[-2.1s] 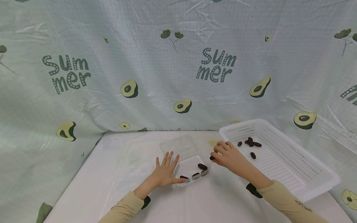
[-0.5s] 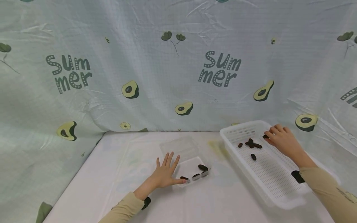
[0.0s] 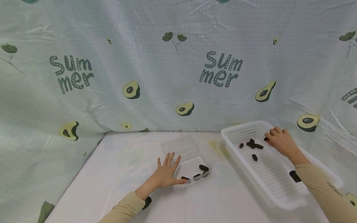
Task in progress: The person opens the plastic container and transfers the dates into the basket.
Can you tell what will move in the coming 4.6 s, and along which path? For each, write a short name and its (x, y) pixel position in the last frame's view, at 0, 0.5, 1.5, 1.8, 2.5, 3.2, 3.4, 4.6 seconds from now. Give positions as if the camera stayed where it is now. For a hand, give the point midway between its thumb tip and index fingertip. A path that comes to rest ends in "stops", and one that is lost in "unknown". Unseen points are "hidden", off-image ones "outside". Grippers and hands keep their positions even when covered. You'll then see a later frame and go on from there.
dark brown date: (266, 139) (254, 151) stops
right hand: (264, 139) (266, 143) (252, 146) (243, 149) (218, 155) (200, 161) (199, 163) (199, 168)

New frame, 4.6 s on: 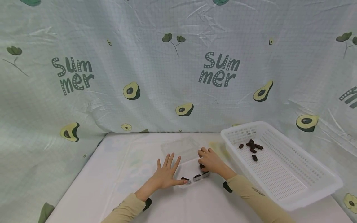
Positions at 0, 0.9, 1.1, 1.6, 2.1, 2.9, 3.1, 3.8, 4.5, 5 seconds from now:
dark brown date: (202, 166) (200, 163) (200, 163) (206, 160) (227, 154) (263, 142) (264, 139) (256, 139) (254, 140) (245, 145)
right hand: (199, 168) (197, 164) (197, 163) (204, 160) (223, 153) (260, 141) (262, 139) (253, 138) (253, 140) (250, 139)

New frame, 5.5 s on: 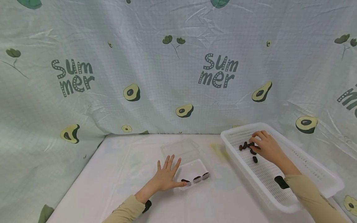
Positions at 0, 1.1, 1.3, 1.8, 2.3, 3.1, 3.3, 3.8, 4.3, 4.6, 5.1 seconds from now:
long dark brown date: (186, 181) (186, 181) (186, 181) (186, 181) (186, 181) (185, 179) (186, 179) (186, 177) (190, 172) (194, 170) (219, 160)
right hand: (248, 144) (225, 151) (214, 154) (196, 166) (184, 177) (184, 179) (184, 179) (184, 176) (191, 171) (195, 169) (219, 159)

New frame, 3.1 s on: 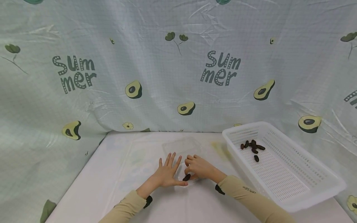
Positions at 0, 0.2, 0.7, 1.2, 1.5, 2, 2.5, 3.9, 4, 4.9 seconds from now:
long dark brown date: (186, 178) (186, 178) (187, 175) (192, 171) (195, 168) (220, 159) (246, 147) (270, 136) (271, 138) (268, 150)
right hand: (185, 178) (185, 178) (186, 175) (192, 169) (196, 168) (221, 158) (247, 146) (270, 137) (270, 138) (265, 134)

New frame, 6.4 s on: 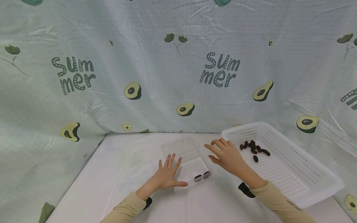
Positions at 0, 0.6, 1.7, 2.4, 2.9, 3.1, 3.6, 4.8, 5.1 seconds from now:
dark brown date: (198, 178) (198, 178) (197, 173) (199, 169) (208, 164) (218, 159) (251, 145) stops
right hand: (205, 151) (196, 170) (195, 175) (197, 169) (207, 164) (217, 159) (247, 144) stops

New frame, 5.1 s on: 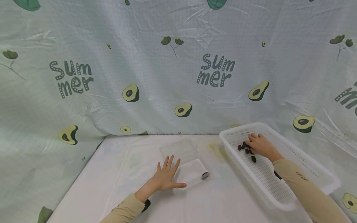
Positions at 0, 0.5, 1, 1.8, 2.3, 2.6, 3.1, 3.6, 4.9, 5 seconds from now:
dark brown date: (205, 175) (205, 175) (205, 175) (205, 175) (205, 175) (205, 175) (205, 175) (204, 175) (202, 168) (203, 166)
right hand: (247, 146) (248, 146) (241, 143) (213, 145) (197, 155) (196, 162) (199, 172) (202, 174) (199, 167) (200, 164)

